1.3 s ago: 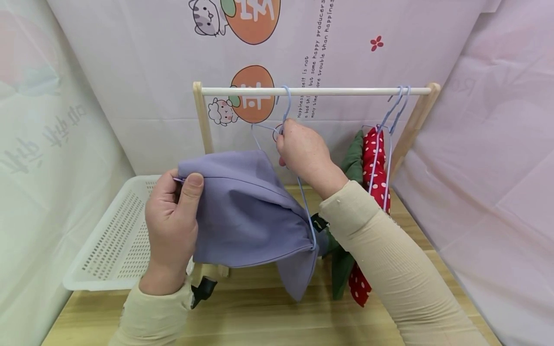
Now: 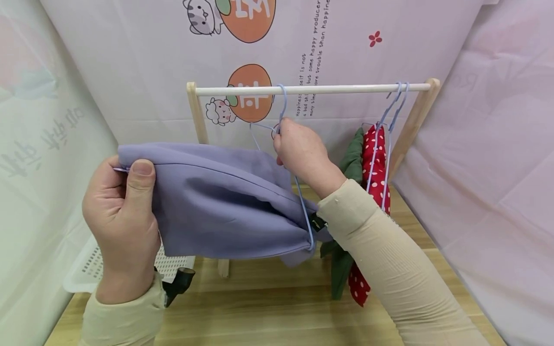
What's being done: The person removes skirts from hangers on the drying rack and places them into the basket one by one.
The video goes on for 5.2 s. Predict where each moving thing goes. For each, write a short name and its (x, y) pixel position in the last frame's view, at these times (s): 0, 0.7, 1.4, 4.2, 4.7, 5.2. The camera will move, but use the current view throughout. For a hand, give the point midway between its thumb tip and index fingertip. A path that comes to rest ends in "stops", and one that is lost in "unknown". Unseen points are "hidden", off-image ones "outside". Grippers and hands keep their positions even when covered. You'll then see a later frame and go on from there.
purple skirt: (221, 204) (211, 200) (196, 198) hidden hidden (120, 202)
left hand: (156, 160) (129, 153) (108, 146) unknown

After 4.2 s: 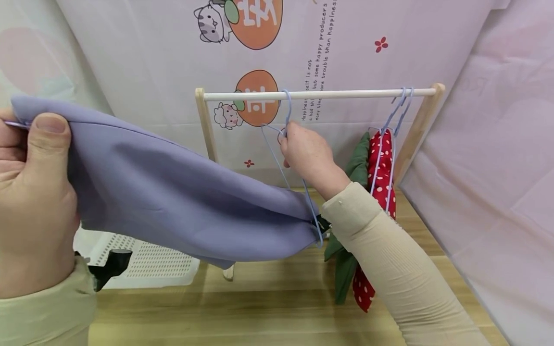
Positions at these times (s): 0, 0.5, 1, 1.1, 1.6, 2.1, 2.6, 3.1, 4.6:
purple skirt: hidden hidden (131, 200) (118, 197) (118, 202) (120, 210) (122, 211) (122, 211) (108, 201)

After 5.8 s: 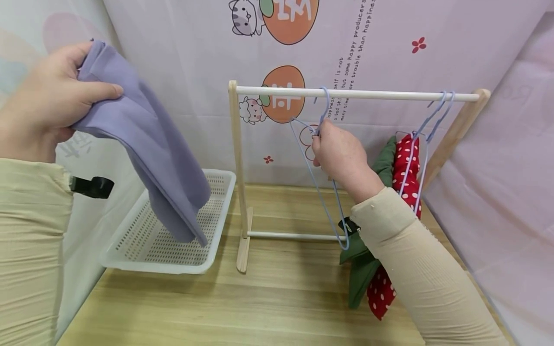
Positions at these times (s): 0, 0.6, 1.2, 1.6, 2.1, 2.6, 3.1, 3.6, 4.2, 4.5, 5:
purple skirt: (154, 144) (194, 134) (197, 162) (175, 173) (166, 190) (152, 216) (159, 220) (177, 224) (187, 225) (188, 227) (190, 228)
left hand: (129, 82) (167, 64) (162, 93) (126, 111) (117, 130) (114, 156) (139, 157) (182, 172) (188, 196) (188, 202) (191, 211)

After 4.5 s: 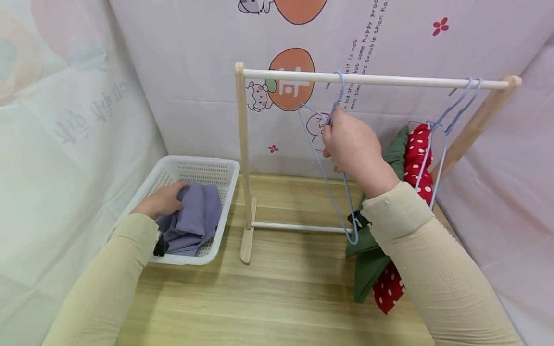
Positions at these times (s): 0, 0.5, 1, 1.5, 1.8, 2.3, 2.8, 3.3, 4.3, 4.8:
purple skirt: (191, 218) (193, 220) (197, 221) (198, 220) (198, 220) (196, 221) (171, 218) stops
light blue wire hanger: (345, 174) (344, 173) (343, 173) (342, 173) (341, 173) (341, 174) (337, 174) (335, 174) (321, 174) (318, 174)
left hand: (191, 193) (194, 202) (190, 220) (193, 218) (188, 226) (191, 214) (201, 212) (207, 213) (223, 202) (243, 173)
right hand: (335, 127) (334, 128) (334, 128) (333, 128) (333, 127) (332, 128) (333, 127) (330, 127) (316, 129) (313, 129)

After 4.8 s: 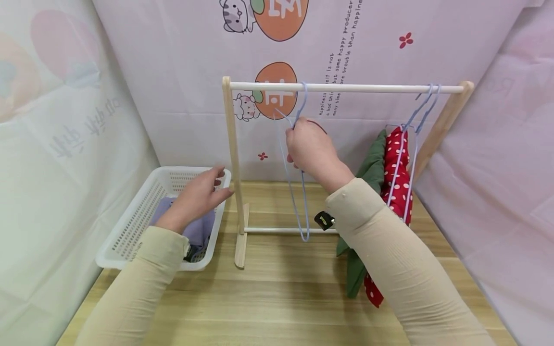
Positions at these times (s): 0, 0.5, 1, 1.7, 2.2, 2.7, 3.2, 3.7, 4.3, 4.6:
light blue wire hanger: (302, 175) (299, 175) (295, 174) (283, 174) (276, 174) (271, 174) (274, 173) (280, 171) (295, 164) (294, 164)
left hand: (234, 177) (247, 159) (247, 154) (242, 154) stops
right hand: (295, 134) (294, 134) (291, 132) (282, 134) (274, 133) (271, 129) (272, 132) (280, 131) (302, 128) (315, 129)

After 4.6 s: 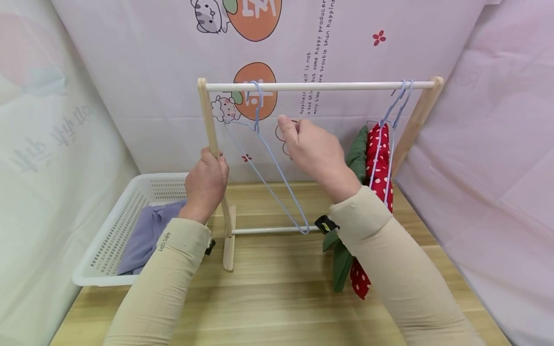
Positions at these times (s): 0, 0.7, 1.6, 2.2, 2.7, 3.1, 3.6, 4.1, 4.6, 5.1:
green skirt: (357, 168) (357, 168) (357, 168) (357, 168) (364, 217) (361, 216) (350, 212) (344, 210) (334, 211) (328, 210)
lavender wire hanger: (377, 154) (377, 154) (377, 154) (386, 126) (388, 142) (382, 144) (373, 148) (364, 148) (353, 147) (346, 147)
right hand: (294, 129) (325, 123) (366, 123) (393, 138) (399, 158) (393, 168) (377, 173) (367, 173) (361, 176) (351, 176)

